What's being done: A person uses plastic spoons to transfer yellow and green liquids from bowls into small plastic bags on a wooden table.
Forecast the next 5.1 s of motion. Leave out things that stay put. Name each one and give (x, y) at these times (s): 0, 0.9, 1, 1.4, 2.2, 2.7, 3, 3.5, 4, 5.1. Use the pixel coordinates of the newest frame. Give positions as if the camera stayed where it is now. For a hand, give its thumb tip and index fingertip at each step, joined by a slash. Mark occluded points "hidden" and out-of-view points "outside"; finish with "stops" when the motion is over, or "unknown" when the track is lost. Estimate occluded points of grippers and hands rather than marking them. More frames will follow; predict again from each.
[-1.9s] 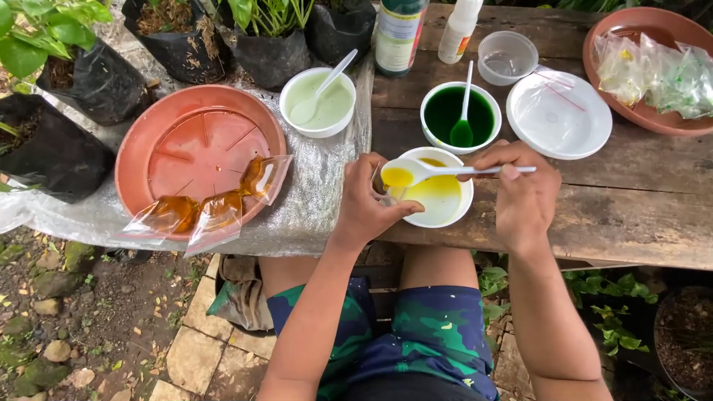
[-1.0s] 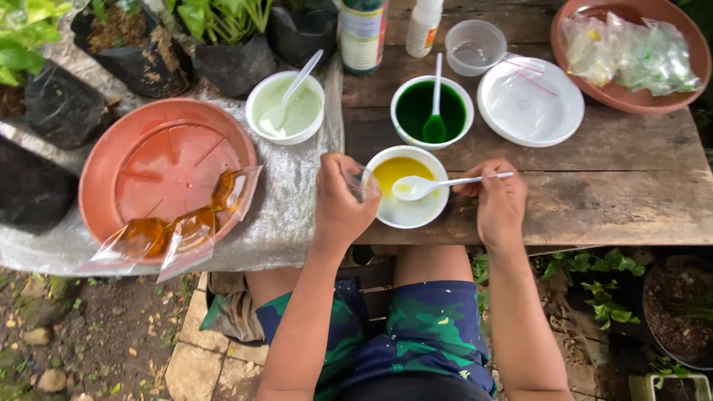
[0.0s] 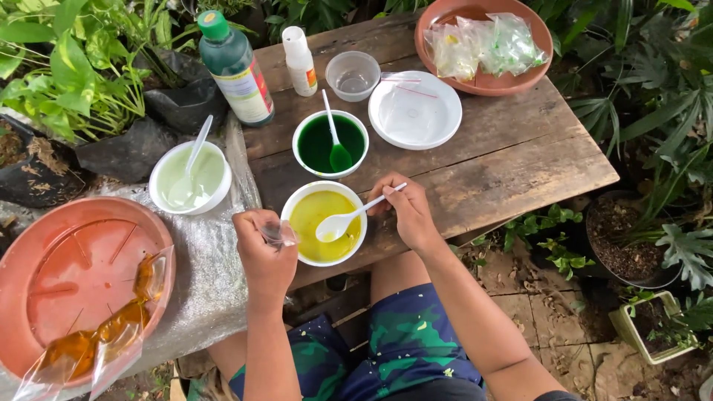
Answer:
white plastic spoon (yellow-stained): (359, 212) (363, 201) (364, 201) (368, 200) (354, 224) (358, 217) (358, 201) (324, 192) (289, 240) (353, 202)
small zip bag with yellow liquid: (278, 234) (279, 237) (279, 237) (277, 236) (278, 236) (275, 235) (267, 246) (269, 242) (271, 244) (263, 248)
left hand: (285, 225)/(268, 226) (284, 229)/(268, 232) (282, 228)/(268, 232) (276, 224)/(262, 236) (277, 225)/(262, 232) (287, 221)/(259, 228) (306, 243)/(252, 236) (309, 243)/(267, 227) (311, 242)/(267, 232) (296, 243)/(258, 239)
right hand: (382, 186)/(368, 200) (395, 183)/(380, 190) (398, 182)/(384, 188) (398, 176)/(390, 182) (374, 203)/(371, 207) (377, 191)/(373, 198) (381, 178)/(378, 182) (352, 165)/(351, 172) (296, 242)/(298, 235) (366, 183)/(369, 186)

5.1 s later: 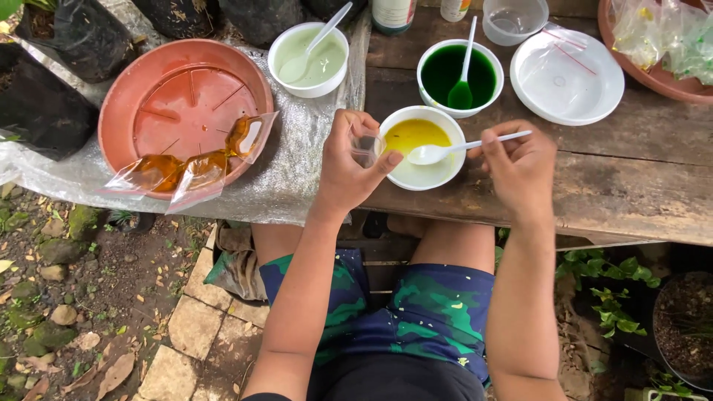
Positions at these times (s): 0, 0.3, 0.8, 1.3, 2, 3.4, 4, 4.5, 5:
white bowl of yellow liquid: (421, 148) (418, 147) (434, 134) (431, 77) (361, 74) (279, 149) (507, 145) (484, 158) (484, 158)
white plastic spoon (yellow-stained): (463, 146) (440, 146) (449, 129) (436, 67) (347, 64) hidden (523, 134) (484, 147) (484, 147)
small zip bag with yellow liquid: (367, 148) (365, 147) (365, 152) (374, 145) (372, 144) (366, 137) (350, 148) (335, 113) (284, 1)
left hand: (402, 155)/(363, 139) (404, 152)/(361, 139) (400, 160)/(358, 143) (411, 157)/(376, 137) (412, 153)/(370, 137) (410, 149)/(361, 94) (388, 156)/(344, 136) (383, 114)/(334, 97) outside
right hand: (489, 131)/(488, 136) (461, 138)/(459, 138) (476, 118)/(474, 101) (487, 52)/(500, 27) (431, 65)/(439, 36) (392, 130)/(384, 104) (547, 103)/(571, 84) (535, 142)/(567, 130) (323, 339)/(322, 324)

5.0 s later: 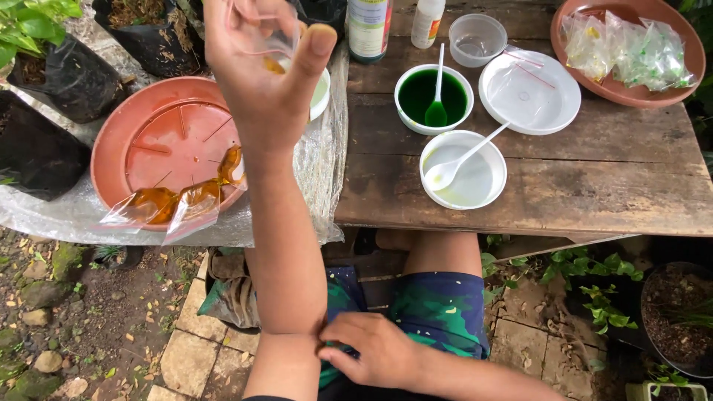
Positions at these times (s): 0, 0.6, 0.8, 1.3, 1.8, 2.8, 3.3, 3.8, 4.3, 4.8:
white bowl of yellow liquid: (463, 170) (463, 170) (463, 170) (463, 170) (463, 170) (463, 170) (473, 175) (473, 86) (421, 85) (421, 84)
white plastic spoon (yellow-stained): (468, 155) (468, 155) (468, 155) (468, 155) (468, 155) (468, 155) (473, 174) (472, 86) (444, 80) (428, 77)
small zip bag with yellow liquid: (271, 47) (290, 175) (293, 174) (290, 171) (290, 171) (303, 173) (307, 172) (300, 170) (246, 187) (300, 208)
white bowl of green liquid: (433, 99) (428, 100) (429, 99) (400, 102) (380, 131) (402, 168) stops
white plastic spoon (green-stained): (439, 87) (440, 55) (440, 55) (396, 57) (372, 109) (393, 157) stops
left hand: (325, 36)/(273, 15) (329, 183)/(285, 161) (332, 187)/(288, 163) (331, 182)/(285, 159) (338, 183)/(287, 162) (352, 185)/(301, 163) (340, 183)/(302, 162) (308, 166)/(288, 152) (243, 193)/(243, 158) (318, 229)/(293, 191)
right hand: (323, 354)/(321, 340) (401, 124)/(426, 59) (402, 127)/(421, 58) (382, 139)/(380, 66) (369, 170)/(354, 101) (399, 225)/(370, 139) (471, 231)/(439, 143) (460, 134)/(451, 36) (382, 103)/(420, 46) (384, 214)/(378, 150)

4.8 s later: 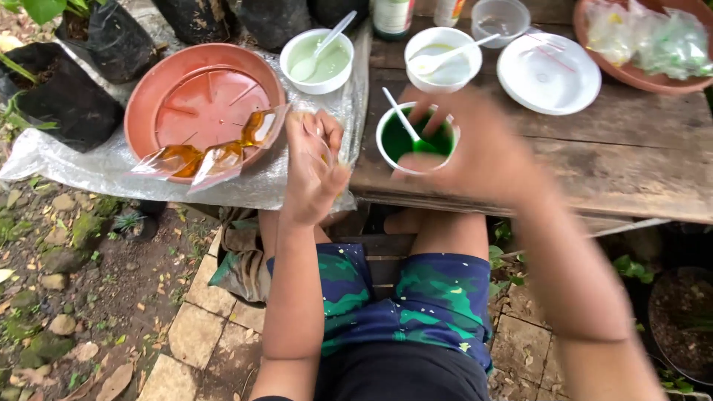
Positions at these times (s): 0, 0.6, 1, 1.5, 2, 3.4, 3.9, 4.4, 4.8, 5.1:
small zip bag with yellow liquid: (323, 150) (349, 232) (343, 244) (338, 270) (350, 261) outside (169, 102) (162, 109) stops
left hand: (340, 166)/(316, 139) (321, 199)/(318, 203) (318, 214)/(321, 220) (315, 231)/(316, 235) (360, 244)/(360, 243) (147, 85)/(153, 88) (111, 145)/(114, 150) (78, 129)/(61, 139) (309, 111)/(311, 118) (370, 120)/(362, 136)
right hand: (400, 171)/(398, 108) (332, 225)/(332, 215) (348, 222)/(339, 221) (348, 236)/(342, 243) (372, 233)/(363, 243) (555, 154)/(548, 152) (543, 152)/(540, 151) outside (669, 49)/(676, 44) (662, 41)/(687, 44)

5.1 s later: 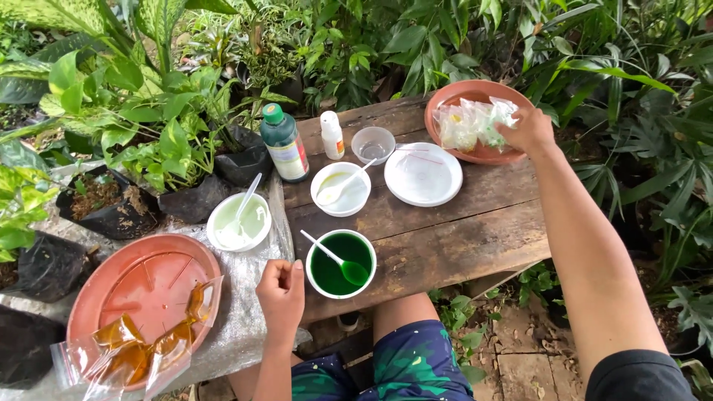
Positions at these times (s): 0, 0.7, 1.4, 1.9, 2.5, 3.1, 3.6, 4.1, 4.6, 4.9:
small zip bag with green residue: (504, 117) (524, 79) (352, 239) (350, 260) (353, 285) (354, 308) (352, 330) (349, 314) (347, 318) (348, 306)
left hand: (297, 264)/(295, 278) (303, 263)/(300, 280) (329, 277)/(326, 245) (331, 259)/(337, 262) (339, 267)/(344, 273) (370, 290)/(350, 299) (349, 329)/(386, 290) (349, 331)/(382, 281) (357, 329)/(384, 290) (358, 331)/(382, 265)
right hand: (493, 123)/(511, 118) (529, 96)/(526, 100) (378, 262)/(372, 258) (366, 294)/(377, 242) (361, 296)/(361, 302) (370, 297)/(363, 281) (373, 304)/(365, 305) (369, 308)/(360, 309) (359, 323)/(349, 319) (355, 325)/(349, 325)

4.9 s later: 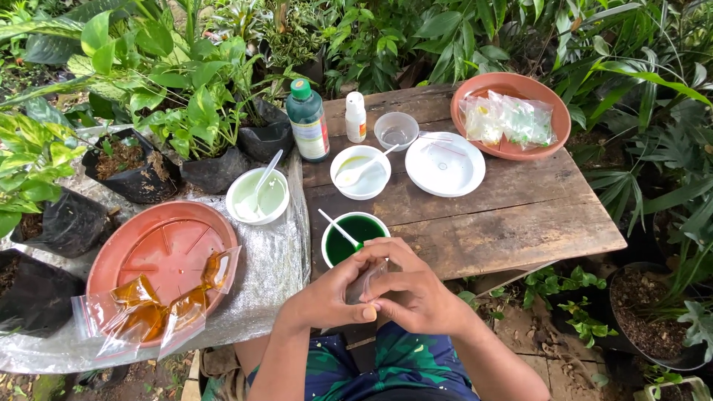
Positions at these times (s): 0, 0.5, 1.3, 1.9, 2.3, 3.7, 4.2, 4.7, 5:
white plastic spoon (green-stained): (346, 235) (346, 235) (348, 222) (354, 194) (355, 206) (364, 210) (359, 205) stops
small zip bag with green residue: (365, 284) (340, 237) (314, 178) (327, 186) (331, 192) hidden (332, 191) stops
left hand: (377, 309)/(401, 249) (348, 270)/(353, 220) (327, 188)/(323, 166) (347, 200)/(329, 177) (352, 202)/(337, 180) unknown
right hand: (373, 303)/(365, 303) (367, 249)/(354, 240) (352, 203)/(362, 209) (359, 184)/(361, 191) (362, 184)/(363, 196) (365, 186)/(366, 199) (357, 183)/(355, 192) stops

